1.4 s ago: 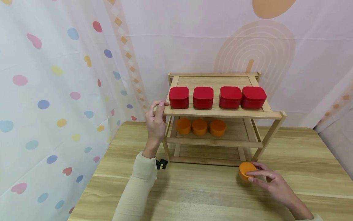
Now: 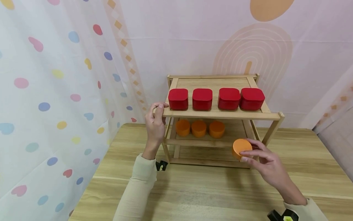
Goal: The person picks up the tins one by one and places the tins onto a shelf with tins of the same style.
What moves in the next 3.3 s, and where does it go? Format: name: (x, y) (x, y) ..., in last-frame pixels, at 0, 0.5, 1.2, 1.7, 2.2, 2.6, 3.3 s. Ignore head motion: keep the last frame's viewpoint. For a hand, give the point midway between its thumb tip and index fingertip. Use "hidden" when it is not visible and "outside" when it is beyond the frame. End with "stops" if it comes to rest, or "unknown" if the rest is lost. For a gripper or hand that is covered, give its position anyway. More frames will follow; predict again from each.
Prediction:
round orange tin: (242, 149) (239, 138) (237, 129) stops
right hand: (234, 156) (230, 143) (226, 134) stops

